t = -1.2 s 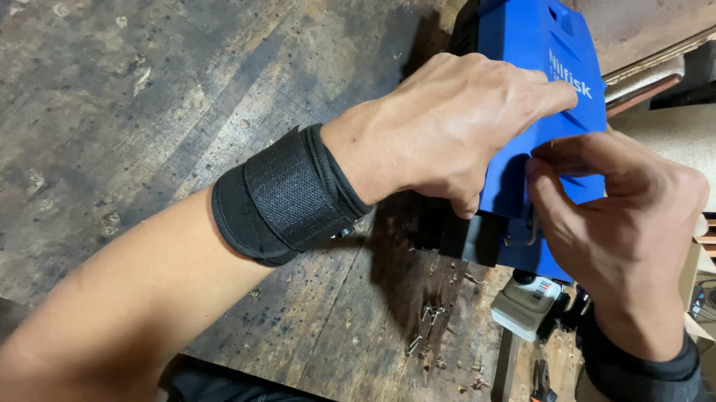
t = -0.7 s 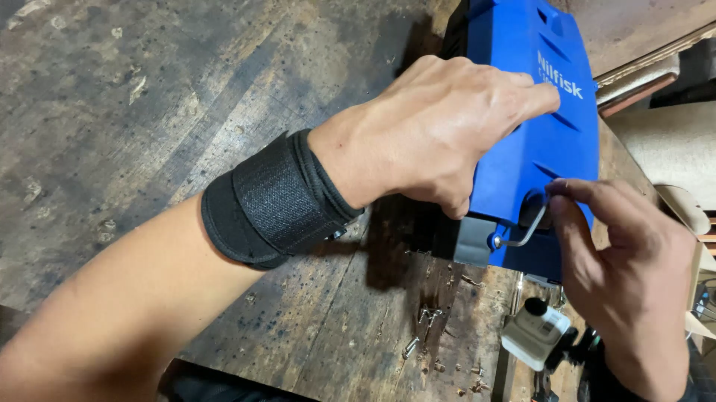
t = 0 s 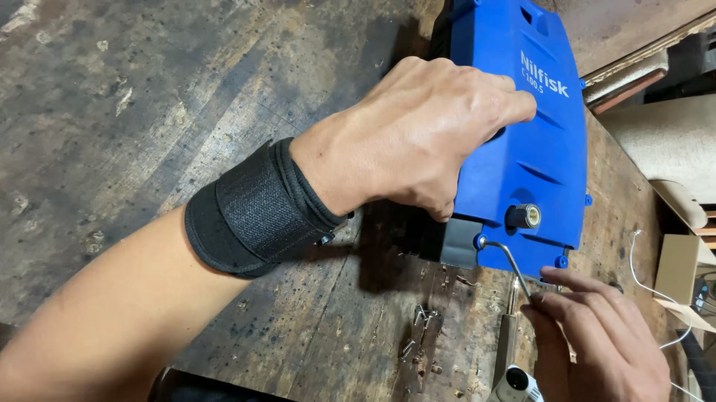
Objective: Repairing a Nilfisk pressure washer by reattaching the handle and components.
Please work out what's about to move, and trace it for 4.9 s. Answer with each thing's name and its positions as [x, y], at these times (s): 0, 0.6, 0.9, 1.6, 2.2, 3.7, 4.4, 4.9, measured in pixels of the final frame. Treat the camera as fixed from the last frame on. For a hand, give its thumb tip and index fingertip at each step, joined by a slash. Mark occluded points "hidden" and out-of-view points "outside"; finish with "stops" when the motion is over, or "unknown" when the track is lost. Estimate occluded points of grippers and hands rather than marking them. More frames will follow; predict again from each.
L-shaped metal hex key: [515, 266] [486, 277] [474, 260] [492, 227] [507, 218] [517, 267] [488, 279] [466, 243]
left hand: [475, 192]/[515, 119] [469, 182]/[499, 129] [440, 197]/[495, 133] [435, 203]/[506, 119] [436, 202]/[529, 105] [483, 192]/[520, 116] [441, 202]/[523, 102] [446, 194]/[519, 106]
right hand: [530, 305]/[543, 300] [467, 308]/[514, 250] [445, 287]/[521, 171] [469, 167]/[509, 142] [515, 169]/[521, 156] [518, 298]/[533, 297] [468, 313]/[525, 218] [443, 249]/[503, 172]

